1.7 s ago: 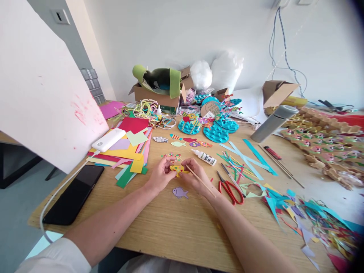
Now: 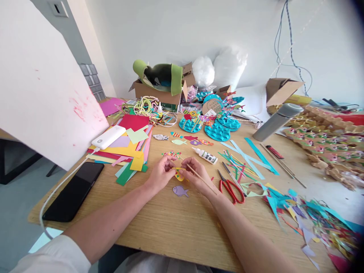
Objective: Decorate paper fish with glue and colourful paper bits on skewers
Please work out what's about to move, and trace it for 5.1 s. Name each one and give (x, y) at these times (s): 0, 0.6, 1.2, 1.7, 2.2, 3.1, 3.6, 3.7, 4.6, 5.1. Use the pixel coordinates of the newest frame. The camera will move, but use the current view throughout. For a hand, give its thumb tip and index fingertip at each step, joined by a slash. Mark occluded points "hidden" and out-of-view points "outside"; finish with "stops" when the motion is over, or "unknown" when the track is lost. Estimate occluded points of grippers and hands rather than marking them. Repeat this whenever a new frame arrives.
yellow dotted paper fish: (179, 173) (180, 168) (177, 166) (180, 158) (182, 145) (166, 131) stops
wooden skewer: (202, 180) (201, 181) (202, 172) (207, 168) (207, 154) (172, 132) (170, 132) (171, 132) (224, 176) (222, 173)
left hand: (177, 170)/(177, 160) (178, 168)/(176, 159) (176, 164)/(172, 157) (169, 157)/(168, 154) (170, 158)/(168, 154) (169, 161)/(170, 156) (169, 161)/(170, 156) (169, 161)/(170, 157) (165, 147)/(164, 157) (174, 189)/(181, 184)
right hand: (179, 171)/(183, 166) (176, 174)/(181, 167) (184, 164)/(188, 162) (188, 157)/(194, 157) (187, 142)/(191, 144) (170, 130)/(171, 129) (170, 129)/(169, 130) (170, 127)/(170, 129) (215, 155)/(212, 160) (214, 160)/(213, 160)

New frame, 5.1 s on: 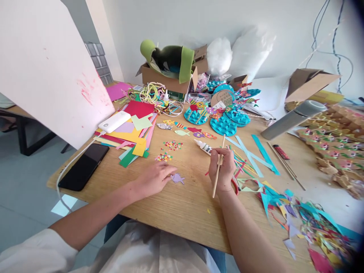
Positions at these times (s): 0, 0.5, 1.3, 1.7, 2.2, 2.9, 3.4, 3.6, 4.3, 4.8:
wooden skewer: (219, 166) (203, 173) (194, 169) (194, 168) (206, 172) (205, 176) (204, 177) (210, 173) stops
purple paper fish: (177, 178) (179, 178) (180, 170) (182, 164) (184, 160) stops
left hand: (171, 176)/(178, 172) (169, 180)/(180, 176) (169, 185)/(176, 186) (180, 195)/(176, 196) (189, 187)/(186, 175) (187, 181)/(190, 173) (175, 160)/(178, 155) (176, 159)/(177, 154) (177, 165)/(180, 159) (176, 168)/(179, 170)
right hand: (214, 153)/(213, 153) (191, 163)/(191, 160) (184, 166)/(184, 156) (187, 161)/(187, 155) (196, 157)/(193, 158) (194, 159)/(192, 159) (195, 160)/(191, 157) (204, 156)/(198, 154) (204, 157)/(204, 163) (205, 157)/(204, 159)

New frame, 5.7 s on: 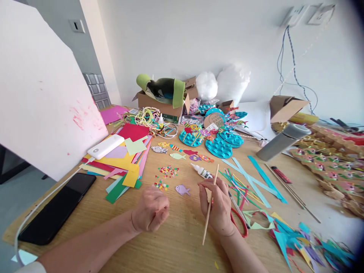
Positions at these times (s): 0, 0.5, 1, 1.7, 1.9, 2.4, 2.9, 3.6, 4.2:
wooden skewer: (210, 204) (216, 207) (211, 185) (213, 183) (215, 182) (195, 190) (193, 203) (199, 200) (197, 175)
left hand: (167, 214)/(165, 214) (167, 215)/(171, 208) (184, 223)/(181, 212) (181, 209)/(178, 209) (181, 207)/(178, 208) (180, 205)/(177, 205) (181, 210)/(181, 197) stops
right hand: (202, 188)/(200, 186) (209, 187)/(204, 188) (206, 179)/(206, 175) (212, 178)/(210, 175) (210, 177)/(209, 174) (190, 179)/(186, 180) (188, 189)/(182, 192) (196, 188)/(187, 186) (195, 188)/(188, 185)

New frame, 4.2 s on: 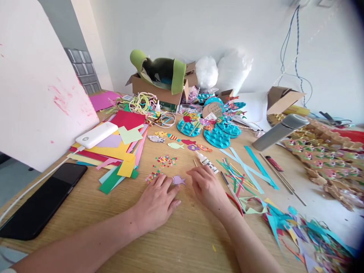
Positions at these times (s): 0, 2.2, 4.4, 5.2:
wooden skewer: (196, 165) (204, 163) (191, 164) (194, 188)
right hand: (194, 177)/(187, 175) (205, 173)/(206, 176) (194, 179)/(188, 182) (194, 179)/(186, 178)

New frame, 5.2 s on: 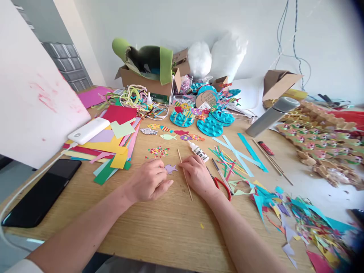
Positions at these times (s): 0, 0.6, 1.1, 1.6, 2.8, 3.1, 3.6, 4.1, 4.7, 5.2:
thin yellow paper strip: hidden hidden hidden hidden (265, 139) (223, 169) stops
left hand: (170, 180)/(164, 186) (172, 179)/(164, 182) (172, 179)/(167, 181) (172, 179)/(168, 182) (168, 172)/(164, 179) (168, 171)/(164, 179) (165, 166)/(163, 174) (151, 152)/(153, 164) stops
right hand: (185, 167)/(177, 167) (180, 173)/(171, 173) (225, 143)/(221, 144) (228, 153)/(228, 156) (267, 133)/(264, 130) (225, 162)/(226, 166) (229, 154)/(231, 156) (218, 148)/(218, 150) (214, 149)/(213, 148) (216, 141)/(215, 142)

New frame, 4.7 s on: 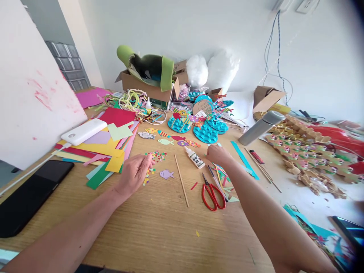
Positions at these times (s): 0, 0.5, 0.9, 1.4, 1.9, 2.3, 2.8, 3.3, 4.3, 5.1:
white glue bottle: (196, 159) (196, 159) (196, 159) (196, 159) (195, 159) (201, 149) (193, 153) (177, 162) (180, 162) (176, 161)
thin green paper strip: hidden (214, 159) (228, 136) (209, 187) stops
left hand: (151, 157)/(152, 169) (151, 156)/(152, 170) (153, 155)/(156, 168) (159, 158)/(161, 163) (163, 170)/(162, 175) (170, 191)/(167, 180) (169, 192)/(169, 180) stops
right hand: (209, 156)/(208, 155) (211, 148)/(210, 149) (244, 126)/(244, 127) (200, 163)/(198, 166) (195, 165)/(196, 163) (194, 151)/(196, 145) (192, 151)/(195, 151) (173, 166)/(177, 160) (173, 167)/(177, 166) (171, 167)/(175, 166)

